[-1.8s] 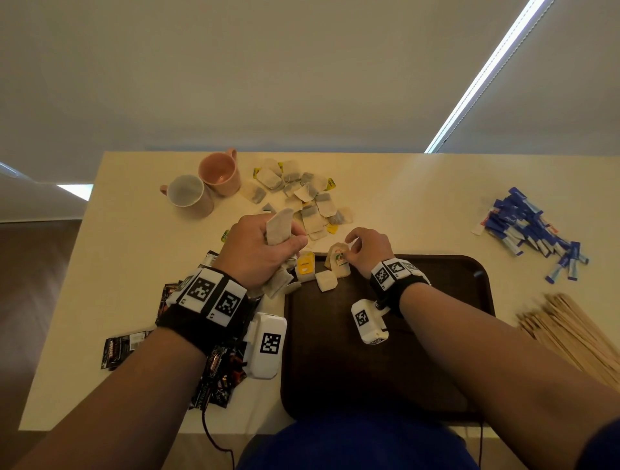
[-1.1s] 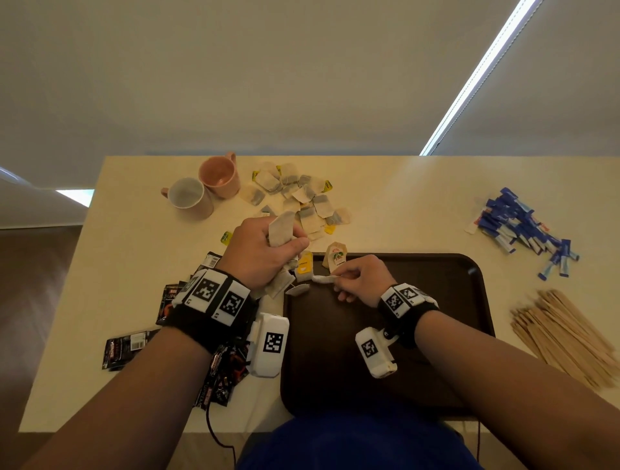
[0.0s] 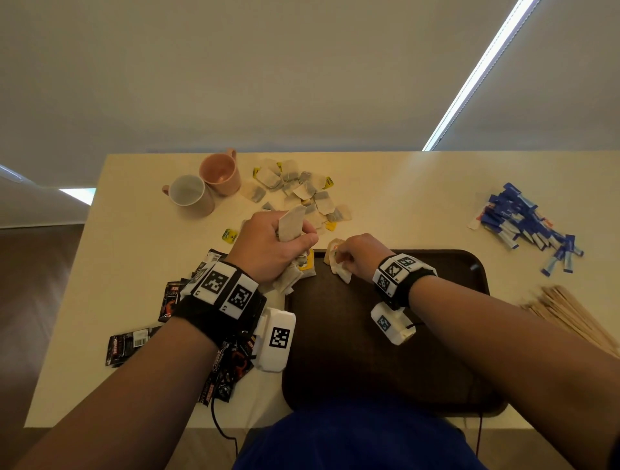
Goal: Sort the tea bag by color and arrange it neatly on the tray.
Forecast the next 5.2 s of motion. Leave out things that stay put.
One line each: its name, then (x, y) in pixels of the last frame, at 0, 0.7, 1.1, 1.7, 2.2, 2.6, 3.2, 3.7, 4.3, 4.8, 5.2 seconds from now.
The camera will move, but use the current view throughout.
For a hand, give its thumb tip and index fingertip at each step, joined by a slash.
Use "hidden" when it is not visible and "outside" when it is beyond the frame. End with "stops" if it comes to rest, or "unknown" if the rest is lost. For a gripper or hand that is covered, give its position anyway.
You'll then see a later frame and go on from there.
bunch of tea bags: (291, 260) (292, 258) (293, 267) (289, 258) (289, 256) (287, 253) (289, 252) (284, 228) (264, 223) (248, 232) (245, 233)
white tea bag: (292, 224) (291, 219) (292, 221) (351, 259) (351, 268) (351, 275) (338, 275) stops
tea bag with yellow tag: hidden hidden hidden hidden hidden hidden hidden (295, 260) (336, 263) (298, 275) (302, 275)
left hand: (313, 234)/(312, 237) (315, 228)/(315, 231) (318, 236)/(313, 240) (318, 244)/(314, 241) (317, 246)/(313, 242) (315, 244)/(311, 239) (317, 233)/(313, 233) (307, 204)/(302, 210) (289, 209)/(285, 216) (273, 222)/(270, 228) (271, 223)/(269, 227)
right hand: (342, 261)/(337, 260) (341, 239)/(341, 237) (295, 227)/(290, 207) (346, 260)/(351, 264) (347, 275)/(357, 259) (349, 275)/(353, 269) (352, 251)/(360, 247) (301, 255)/(309, 258) (337, 268)/(340, 264) (304, 280)/(303, 286) (304, 281)/(310, 281)

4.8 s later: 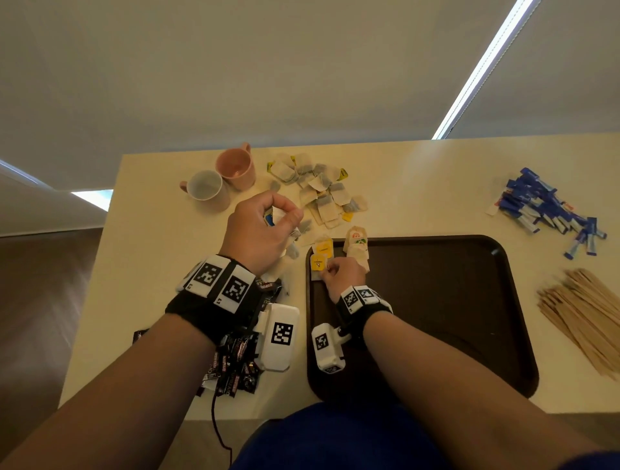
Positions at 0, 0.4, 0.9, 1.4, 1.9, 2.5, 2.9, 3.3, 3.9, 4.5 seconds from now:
bunch of tea bags: (274, 219) (272, 220) (272, 220) (301, 205) (323, 203) (344, 209) (339, 211) (334, 212) (335, 233) (328, 219)
white tea bag: hidden hidden hidden (321, 231) (377, 228) (400, 211) (390, 232) (359, 265) (366, 270) (366, 270)
left hand: (298, 208)/(295, 214) (297, 209)/(295, 213) (297, 211)/(294, 216) (326, 189)/(325, 195) (344, 184)/(346, 185) (371, 205)/(381, 204) (366, 205)/(373, 205) (361, 205)/(368, 203) (360, 226)/(346, 201) (341, 201)/(345, 189)
right hand: (323, 270)/(324, 277) (323, 271)/(330, 272) (327, 266)/(330, 263) (316, 229)/(326, 247) (381, 241)/(392, 224) (409, 202)/(405, 206) (393, 228)/(395, 228) (364, 262)/(364, 260) (368, 210)/(367, 213) (340, 234)/(344, 249)

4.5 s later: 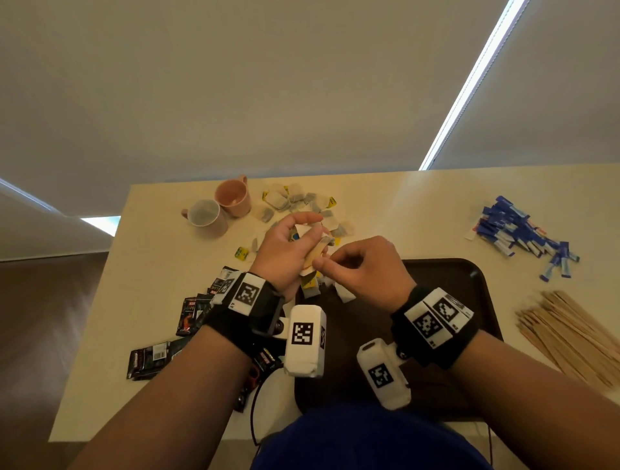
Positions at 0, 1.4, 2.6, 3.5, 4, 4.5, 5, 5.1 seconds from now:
bunch of tea bags: (308, 244) (322, 234) (273, 241) (321, 267) (314, 246) (304, 221) (316, 207) (316, 208)
tea bag with yellow-green tag on string: hidden hidden (412, 283) (354, 286) (340, 269) (336, 235) (355, 223) (355, 222)
left hand: (319, 228)/(322, 217) (324, 231)/(333, 207) (277, 219)/(284, 220) (356, 275)/(345, 277) (343, 246)/(344, 249) (334, 217)/(334, 224) (348, 200)/(349, 207) (348, 200)/(349, 207)
right hand: (316, 257)/(321, 270) (324, 276)/(325, 242) (391, 229)/(377, 244) (360, 267)/(338, 232) (345, 259)/(343, 241) (342, 259)/(341, 264) (338, 275)/(325, 278) (339, 285)/(324, 278)

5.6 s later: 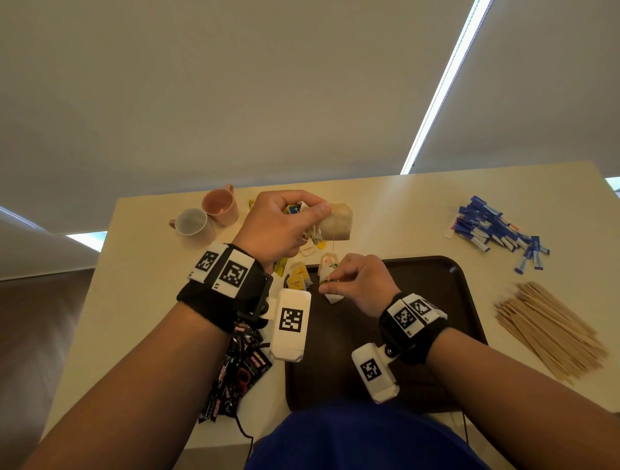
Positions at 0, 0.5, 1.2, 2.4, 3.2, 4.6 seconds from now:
bunch of tea bags: (295, 210) (295, 235) (294, 253) (280, 247) (261, 248) (324, 267)
tea bag with yellow-green tag on string: (335, 222) (336, 252) (327, 259) (331, 268) (295, 291) hidden
left hand: (327, 203)/(329, 208) (326, 229)/(328, 235) (320, 247)/(322, 253) (308, 239)/(308, 243) (283, 242)/(285, 247) (324, 255)/(328, 236)
right hand: (320, 288)/(323, 283) (335, 243)/(325, 246) (333, 245)/(327, 242) (335, 260)/(337, 255) (301, 288)/(302, 287) (325, 236)/(324, 237)

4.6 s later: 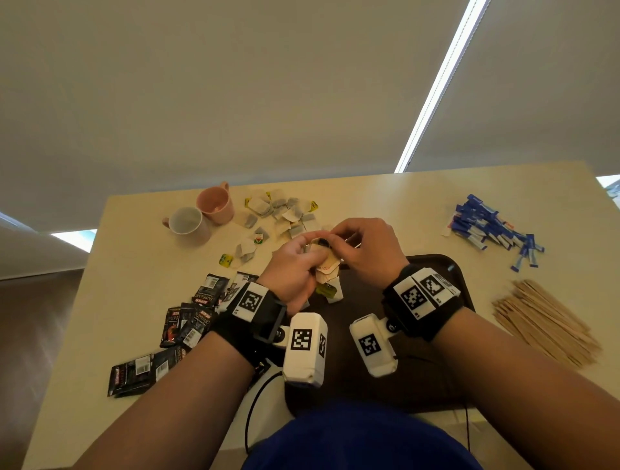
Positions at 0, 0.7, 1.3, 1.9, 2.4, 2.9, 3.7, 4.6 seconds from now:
bunch of tea bags: (325, 266) (312, 268) (307, 252) (301, 261) (296, 266) (303, 264) (307, 279) (296, 273)
tea bag with dark blue tag: (323, 247) (340, 236) (333, 250) (336, 299) (333, 294) (333, 290) (333, 290) hidden
tan tea bag with white-blue tag: hidden hidden hidden hidden hidden (305, 260) (315, 252) (334, 297)
left hand: (325, 254)/(328, 234) (313, 268)/(324, 236) (331, 244)/(330, 242) (307, 231)/(315, 240) (290, 269)/(304, 238) (295, 244)/(307, 237) (314, 259)/(317, 251) (295, 257)/(303, 249)
right hand: (326, 235)/(325, 236) (351, 222)/(349, 222) (337, 235)/(335, 233) (338, 294)/(336, 290) (337, 290)/(339, 285) (305, 280)/(300, 256) (315, 243)/(315, 243) (334, 290)/(334, 291)

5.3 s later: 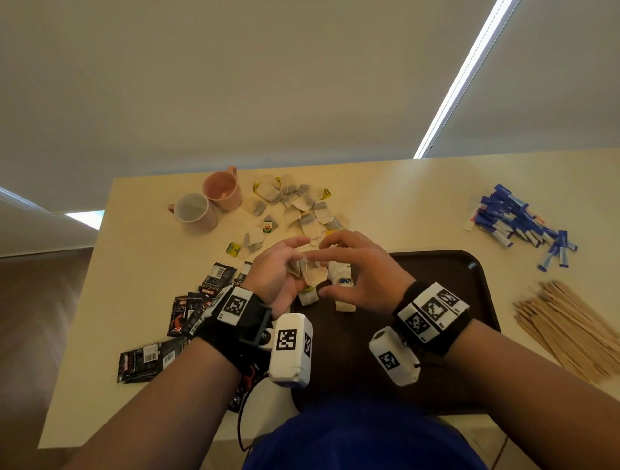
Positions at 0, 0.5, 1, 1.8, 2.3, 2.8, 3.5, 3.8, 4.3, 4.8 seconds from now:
bunch of tea bags: (308, 270) (306, 277) hidden hidden hidden hidden hidden hidden (273, 254) (277, 267)
tea bag with yellow-green tag on string: hidden (327, 260) (342, 250) (346, 230) (344, 222) (345, 252) (347, 241) (344, 244) (312, 302) (304, 297)
left hand: (300, 255)/(311, 240) (313, 260)/(322, 250) (304, 241)/(315, 242) (337, 215)/(341, 221) (332, 215)/(338, 221) (334, 241)/(339, 249) (332, 230)/(337, 234) (330, 237)/(333, 235) (279, 263)/(296, 243) (284, 275)/(297, 252)
right hand: (320, 287)/(308, 256) (331, 249)/(325, 246) (344, 237)/(333, 239) (331, 282)/(322, 280) (341, 280)/(334, 272) (346, 205)/(337, 191) (356, 237)/(353, 219) (346, 240)/(344, 233) (315, 296)/(314, 289) (309, 285)/(313, 286)

